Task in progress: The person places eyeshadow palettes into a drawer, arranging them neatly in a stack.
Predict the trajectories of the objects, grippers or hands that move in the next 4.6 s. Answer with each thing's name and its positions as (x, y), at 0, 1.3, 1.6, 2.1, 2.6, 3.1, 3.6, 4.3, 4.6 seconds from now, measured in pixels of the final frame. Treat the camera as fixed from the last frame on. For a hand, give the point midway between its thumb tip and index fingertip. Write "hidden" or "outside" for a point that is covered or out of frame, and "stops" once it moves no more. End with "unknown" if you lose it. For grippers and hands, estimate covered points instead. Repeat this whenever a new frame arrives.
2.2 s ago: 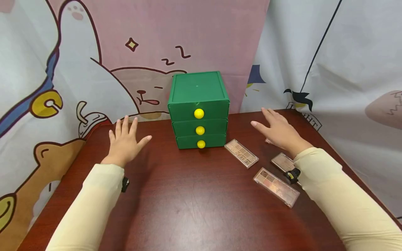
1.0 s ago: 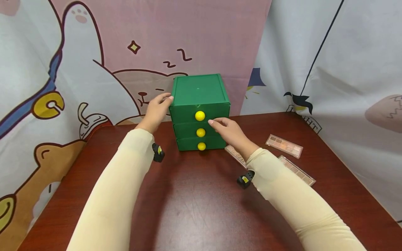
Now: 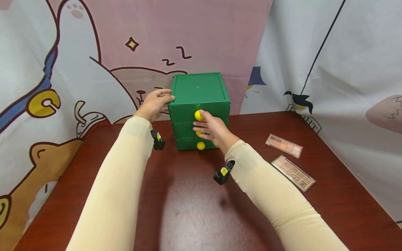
green drawer with yellow knob: (200, 112) (201, 121) (201, 125) (202, 129) (201, 133) stops
right hand: (202, 114) (205, 129) (206, 135) (206, 145) (204, 152) (205, 157) (216, 169) (274, 151) (288, 156)

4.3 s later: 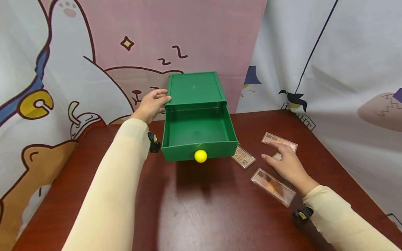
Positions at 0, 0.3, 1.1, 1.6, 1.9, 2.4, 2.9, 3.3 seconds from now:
beige eyeshadow palette with lettering: (287, 171) (287, 171) (288, 167) (288, 167) (287, 163) (278, 132) (249, 102) (219, 96)
right hand: (271, 149) (283, 154) (296, 172) (299, 173) (298, 169) (289, 138) (262, 106) (235, 98)

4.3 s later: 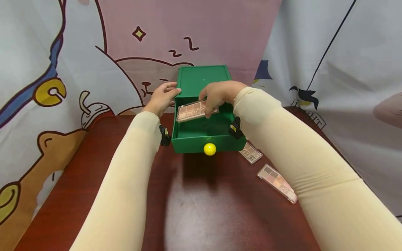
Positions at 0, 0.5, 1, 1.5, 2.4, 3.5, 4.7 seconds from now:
beige eyeshadow palette with lettering: (196, 111) (198, 118) (201, 125) stops
pink eyeshadow palette: (277, 183) (277, 183) (277, 183) (277, 183) (277, 183) (279, 182) (276, 168)
right hand: (206, 107) (207, 114) (207, 113) (212, 96) (266, 129) (282, 179) (282, 172)

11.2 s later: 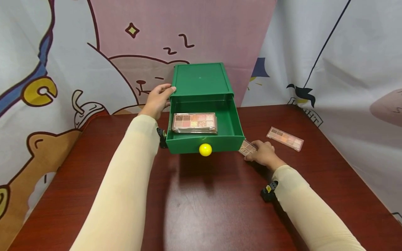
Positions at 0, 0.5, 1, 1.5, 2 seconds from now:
beige eyeshadow palette with lettering: (247, 148) (253, 134) (265, 100) (249, 75) (213, 77)
right hand: (253, 151) (261, 139) (276, 106) (260, 81) (229, 80)

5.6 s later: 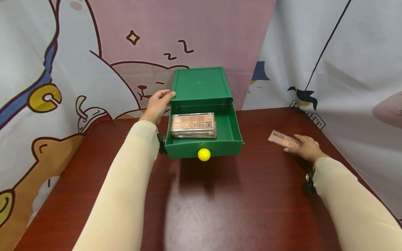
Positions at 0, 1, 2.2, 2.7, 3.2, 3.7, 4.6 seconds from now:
pink eyeshadow palette: (285, 141) (284, 141) (269, 105) (254, 87) (233, 86) (205, 93) (188, 110)
right hand: (295, 142) (296, 145) (278, 110) (263, 92) (244, 89) (216, 94) (200, 107)

